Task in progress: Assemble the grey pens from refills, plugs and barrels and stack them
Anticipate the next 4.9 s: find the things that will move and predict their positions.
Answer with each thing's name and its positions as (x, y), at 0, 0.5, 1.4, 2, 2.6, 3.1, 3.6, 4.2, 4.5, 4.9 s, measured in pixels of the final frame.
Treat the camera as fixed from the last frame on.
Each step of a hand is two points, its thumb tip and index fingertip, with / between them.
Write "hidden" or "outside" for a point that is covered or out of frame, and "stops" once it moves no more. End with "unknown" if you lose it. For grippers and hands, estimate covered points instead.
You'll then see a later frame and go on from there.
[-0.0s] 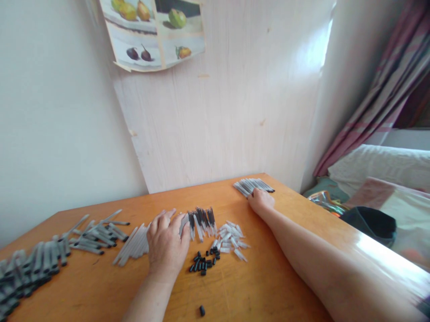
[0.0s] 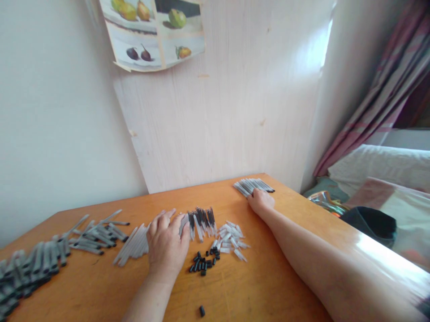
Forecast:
translucent grey pen barrel: (198, 227) (198, 227) (198, 227) (198, 227) (197, 228) (198, 227) (198, 227) (198, 228) (194, 225) (187, 220)
left hand: (187, 225)/(184, 216) (186, 225)/(183, 216) (167, 228)/(171, 223) (168, 227)/(171, 222) (166, 226)/(170, 220) (180, 226)/(184, 216) (210, 241)/(213, 241) (197, 233)/(202, 231) (194, 230)/(198, 228) (187, 226)/(191, 222)
right hand: (251, 195)/(253, 196) (250, 195)/(253, 197) (219, 209)/(221, 210) (202, 238)/(208, 237) (201, 239)/(206, 237) (209, 234)/(215, 235) (215, 236)/(218, 238) (239, 223)/(237, 223) (234, 237)/(229, 236) (225, 227)/(224, 228)

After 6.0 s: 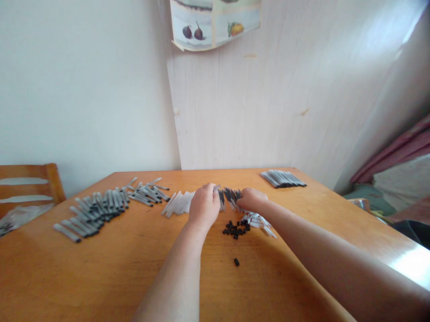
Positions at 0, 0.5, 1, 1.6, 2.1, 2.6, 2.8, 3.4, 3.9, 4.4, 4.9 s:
translucent grey pen barrel: (216, 188) (216, 189) (220, 192) (229, 196) (232, 198) (237, 203) (239, 203) (236, 201) (237, 201) (234, 199) (231, 197)
thin black ink refill: hidden (237, 187) (259, 179) (257, 184) (257, 188) (257, 191) (252, 193) (244, 200) (243, 199) hidden hidden
small black end plug: (236, 262) (236, 262) (236, 262) (236, 262) (236, 262) (236, 262) (236, 262) (236, 262) (236, 262) (236, 262) (242, 238)
left hand: (216, 192)/(217, 190) (216, 193)/(218, 190) (222, 194)/(223, 196) (235, 198)/(235, 202) (239, 201)/(238, 205) (244, 207)/(244, 211) (245, 205)/(246, 209) (243, 203)/(245, 209) (243, 203)/(245, 209) (238, 202)/(241, 206) (237, 200)/(239, 203)
right hand: (239, 203)/(243, 202) (243, 196)/(247, 200) (266, 190)/(260, 187) (278, 176)/(271, 176) (275, 178)/(267, 179) (274, 178)/(266, 177) (265, 183)/(260, 181) (248, 199)/(243, 202) (248, 201)/(242, 204) (254, 203)/(252, 203) (246, 261)/(241, 260)

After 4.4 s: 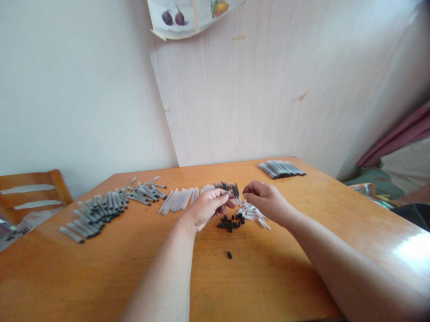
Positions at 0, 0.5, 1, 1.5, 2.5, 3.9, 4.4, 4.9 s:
translucent grey pen barrel: (225, 194) (223, 192) (224, 193) (229, 196) (232, 199) stops
small black end plug: (229, 255) (234, 231) (238, 211) (242, 192) (238, 197) hidden (239, 199) (241, 197)
left hand: (229, 197)/(233, 201) (228, 195)/(231, 198) (229, 195)/(230, 199) (232, 199)/(233, 203) (237, 202)/(237, 206) (242, 204)/(243, 207) stops
right hand: (246, 197)/(245, 197) (237, 254)/(232, 254) (238, 238)/(233, 242) (245, 196)/(243, 193) (242, 200)/(240, 198) (238, 195)/(245, 208) (242, 198)/(244, 204) (244, 193)/(245, 200)

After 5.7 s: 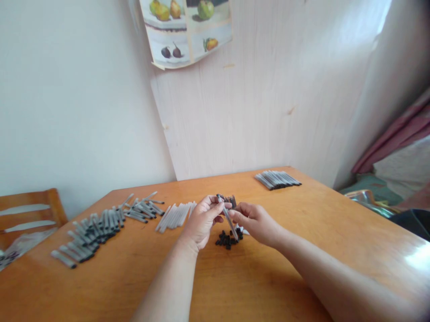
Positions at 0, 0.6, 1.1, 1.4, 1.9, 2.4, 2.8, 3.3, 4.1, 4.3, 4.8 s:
translucent grey pen barrel: (228, 217) (225, 209) (224, 208) (222, 208) (226, 214) (227, 209) (224, 206) (216, 202) (214, 202) (213, 201) (210, 198)
small black end plug: (218, 197) hidden hidden hidden (210, 195) (214, 193) (210, 191) (203, 187) (200, 188) (198, 187) (192, 188)
clear pen cap: hidden hidden hidden hidden hidden hidden hidden hidden (243, 224) (242, 212) (236, 208)
left hand: (224, 203)/(223, 203) (214, 198)/(213, 200) (212, 198)/(211, 198) (212, 198)/(211, 198) (211, 199)/(211, 197) (217, 199)/(219, 196) (221, 202)/(224, 202) (216, 199)/(215, 199) (214, 197)/(212, 198) (212, 196)/(210, 198) (207, 196)/(206, 195)

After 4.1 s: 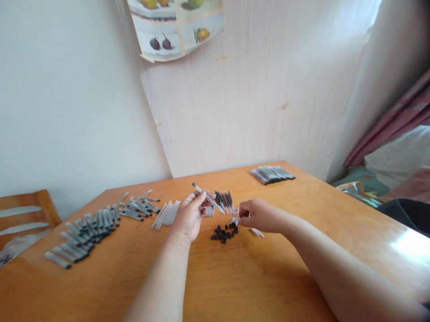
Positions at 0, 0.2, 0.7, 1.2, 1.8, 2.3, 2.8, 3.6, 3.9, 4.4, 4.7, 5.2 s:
small black end plug: (193, 184) (192, 184) (186, 185) (183, 187) (187, 187) (190, 190) (191, 192) (191, 191) (190, 190) (189, 192) (188, 189) (196, 184)
clear pen cap: (237, 218) (237, 207) (230, 203) (229, 199) (226, 203) (227, 200) (228, 200) (228, 199) (228, 198) (228, 198) (226, 197) (222, 206)
right hand: (244, 222)/(245, 223) (237, 213)/(236, 212) (233, 203)/(234, 203) (232, 203)/(234, 202) (230, 206)/(233, 206) (232, 201)/(235, 203) (233, 201)/(235, 202) (235, 200)/(238, 201) (235, 200)/(238, 201) (234, 199)/(236, 200) (232, 199)/(232, 201) (236, 196)/(238, 199)

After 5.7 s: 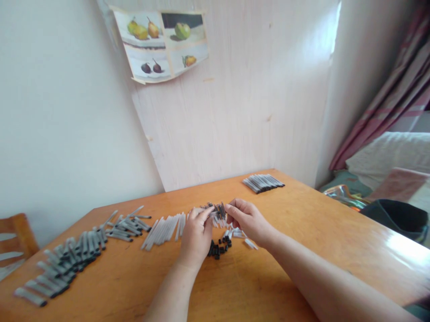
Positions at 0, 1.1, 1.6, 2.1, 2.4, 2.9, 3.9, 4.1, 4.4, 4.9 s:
translucent grey pen barrel: (216, 211) (211, 209) (248, 174) (256, 177) (256, 180) (256, 181) hidden hidden hidden hidden
clear pen cap: hidden (201, 204) (239, 169) hidden hidden hidden hidden hidden hidden hidden
left hand: (213, 217)/(217, 208) (193, 216)/(191, 203) (193, 215)/(189, 206) (194, 214)/(191, 206) (194, 215)/(190, 207) (195, 214)/(192, 208) (190, 213)/(187, 209) (185, 214)/(183, 211) (190, 220)/(191, 217) (200, 231)/(205, 228)
right hand: (226, 207)/(230, 217) (229, 216)/(230, 219) (257, 179)/(258, 183) (265, 182)/(265, 185) (262, 183)/(263, 186) (263, 185)/(264, 188) (263, 182)/(262, 185) (253, 184)/(254, 187) (245, 190)/(246, 192) (246, 191)/(246, 194)

